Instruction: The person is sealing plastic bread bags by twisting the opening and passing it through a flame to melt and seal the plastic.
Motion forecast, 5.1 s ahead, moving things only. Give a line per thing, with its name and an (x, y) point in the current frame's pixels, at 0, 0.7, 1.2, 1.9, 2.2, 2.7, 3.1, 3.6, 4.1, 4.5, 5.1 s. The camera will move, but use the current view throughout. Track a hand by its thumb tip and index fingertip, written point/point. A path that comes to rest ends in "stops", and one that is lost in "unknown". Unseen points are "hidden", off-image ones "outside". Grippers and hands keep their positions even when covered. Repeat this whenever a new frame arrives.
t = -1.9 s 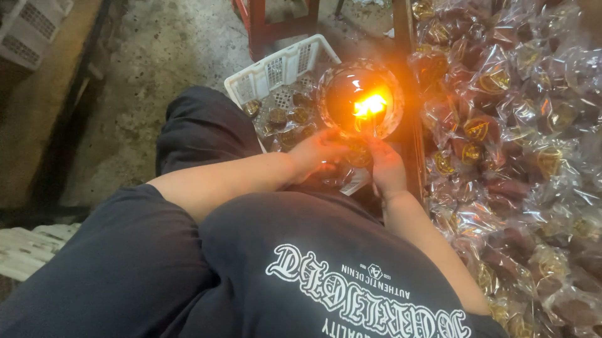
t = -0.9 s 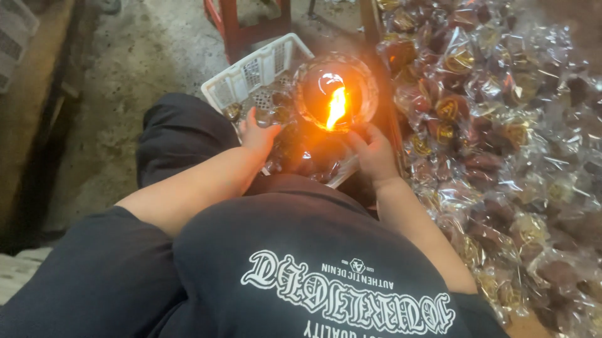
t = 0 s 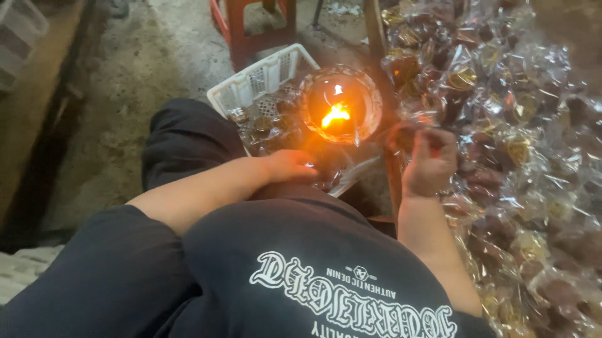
bagged brown bun with gold label: (408, 139) (336, 169) (336, 159) (332, 164) (309, 165) hidden hidden hidden hidden hidden hidden
bagged brown bun with gold label: (443, 146) (443, 146) (443, 146) (443, 146) (443, 146) (434, 125) (331, 162) (333, 169) (333, 150) (333, 154) (302, 156)
left hand: (323, 174)/(317, 163) (341, 150)/(337, 146) (338, 153)/(326, 140) (339, 166)/(341, 154) (321, 160)/(322, 151) (296, 152)/(292, 145) (341, 154)/(336, 137) (342, 153)/(338, 147) (323, 133)/(319, 120) (329, 153)/(321, 144) (297, 158)/(302, 142)
right hand: (419, 126)/(421, 128) (340, 148)/(343, 147) (342, 148)/(343, 147) (343, 147)/(341, 143) (360, 143)/(364, 135) (436, 137)/(447, 125) (332, 156)/(344, 131) (339, 150)/(346, 141) (335, 142)/(336, 140) (340, 137)/(338, 135) (389, 128)/(401, 116)

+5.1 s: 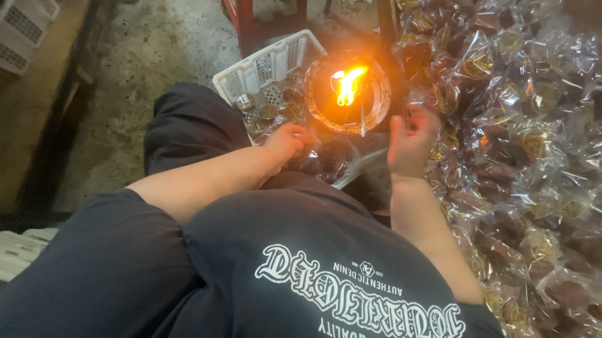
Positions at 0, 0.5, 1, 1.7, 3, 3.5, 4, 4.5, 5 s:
bagged brown bun with gold label: (435, 152) (434, 130) (434, 109) (312, 152) (326, 132) (307, 148) hidden hidden hidden
left hand: (301, 148)/(307, 132) (291, 134)/(284, 134) (295, 137)/(296, 134) (317, 137)/(342, 129) (306, 132)/(314, 123) (298, 148)/(311, 134) (285, 133)/(277, 117) (296, 137)/(297, 132) (292, 141)/(294, 138)
right hand: (397, 119)/(411, 107) (424, 111)/(453, 100) (421, 111)/(442, 108) (335, 170)/(359, 126) (337, 119)/(344, 127) (318, 130)/(330, 132) (398, 141)/(405, 134) (430, 169)/(446, 164) (429, 169)/(445, 164)

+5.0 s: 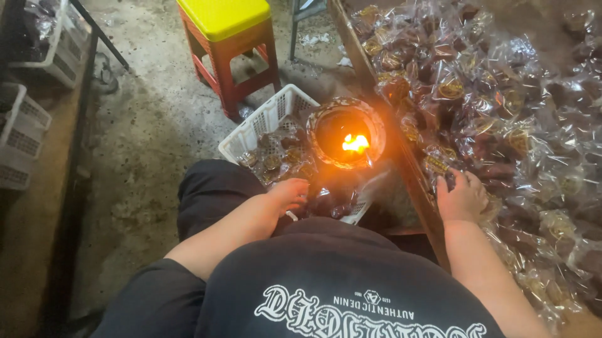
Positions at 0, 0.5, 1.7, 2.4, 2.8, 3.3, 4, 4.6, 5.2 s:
bagged brown bun with gold label: hidden hidden (528, 158) (338, 197) (333, 200) (337, 187) (331, 194) hidden hidden
left hand: (307, 184)/(306, 181) (314, 186)/(311, 185) (320, 188)/(319, 192) (331, 191)/(335, 173) (331, 180)/(334, 181) (311, 154)/(313, 152) (330, 191)/(333, 180) (314, 179)/(304, 166) (322, 180)/(313, 199)
right hand: (439, 180)/(451, 171) (438, 180)/(450, 172) (557, 160)/(561, 156) (356, 182)/(359, 161) (344, 181)/(345, 182) (344, 176)/(350, 177) (338, 173)/(341, 180) (423, 169)/(436, 160) (433, 175)/(432, 166)

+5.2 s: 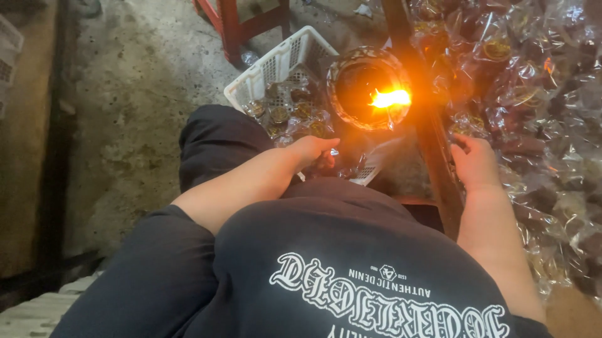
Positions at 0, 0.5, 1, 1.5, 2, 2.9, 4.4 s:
bagged brown bun with gold label: hidden (469, 146) (401, 160) (346, 154) (350, 157) (373, 140) hidden
left hand: (339, 140)/(327, 160) (336, 151)/(336, 151) (341, 123)/(353, 156) (349, 142)/(350, 126) (354, 151)/(355, 142) (346, 134)/(346, 129) (330, 147)/(325, 140)
right hand: (455, 145)/(455, 135) (470, 144)/(466, 145) (415, 142)/(415, 143) (362, 147)/(362, 135) (364, 139)/(362, 142) (374, 123)/(378, 126) (460, 128)/(468, 127)

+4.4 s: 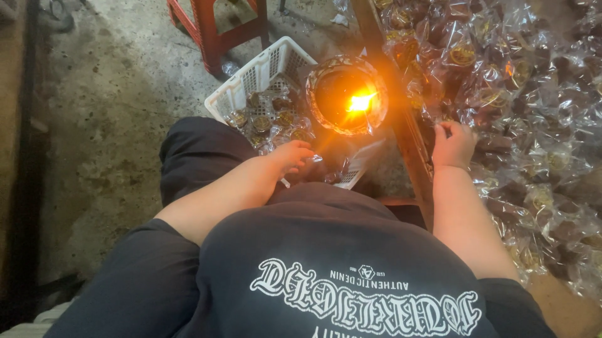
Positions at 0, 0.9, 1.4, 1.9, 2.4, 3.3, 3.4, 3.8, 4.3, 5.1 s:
bagged brown bun with gold label: (450, 131) (372, 150) (332, 162) (330, 157) (349, 143) hidden hidden hidden hidden hidden
bagged brown bun with gold label: (443, 124) (443, 124) (443, 124) (443, 124) (443, 124) (444, 123) (447, 123) (341, 148) (330, 157) (349, 141)
left hand: (313, 153)/(307, 146) (335, 168)/(333, 137) (330, 150)/(334, 148) (319, 127)/(320, 121) (329, 145)/(329, 131) (312, 153)/(306, 143) (318, 154)/(314, 146) (329, 128)/(345, 156) (332, 145)/(335, 138) (327, 140)/(330, 133)
right hand: (435, 128)/(442, 127) (407, 125)/(400, 128) (344, 145)/(344, 144) (336, 147)/(336, 147) (355, 124)/(356, 125) (444, 136)/(448, 132) (451, 130)/(456, 129) (357, 158)/(360, 146) (350, 143)/(345, 145) (349, 125)/(353, 130)

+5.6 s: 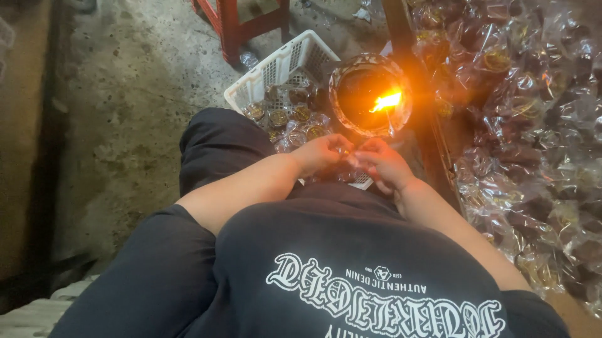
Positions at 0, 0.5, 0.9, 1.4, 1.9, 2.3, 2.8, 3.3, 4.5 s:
bagged brown bun with gold label: (346, 164) (320, 133) (325, 132) stops
bagged brown bun with gold label: hidden hidden hidden (520, 94) (489, 118) (463, 139) (537, 158) (355, 158) (347, 160)
left hand: (349, 154)/(351, 145) (322, 148)/(319, 136) (330, 152)/(328, 146) (337, 161)/(339, 158) (339, 162)/(341, 158) (340, 164)/(340, 157) (341, 162)/(342, 155) (353, 156)/(358, 146) (345, 155)/(348, 142)
right hand: (352, 156)/(357, 148) (356, 159)/(356, 156) (377, 155)/(375, 159) (509, 97)/(537, 95) (474, 124)/(499, 108) (460, 148)/(464, 127) (511, 153)/(555, 150) (367, 158)/(374, 140) (364, 158)/(383, 129)

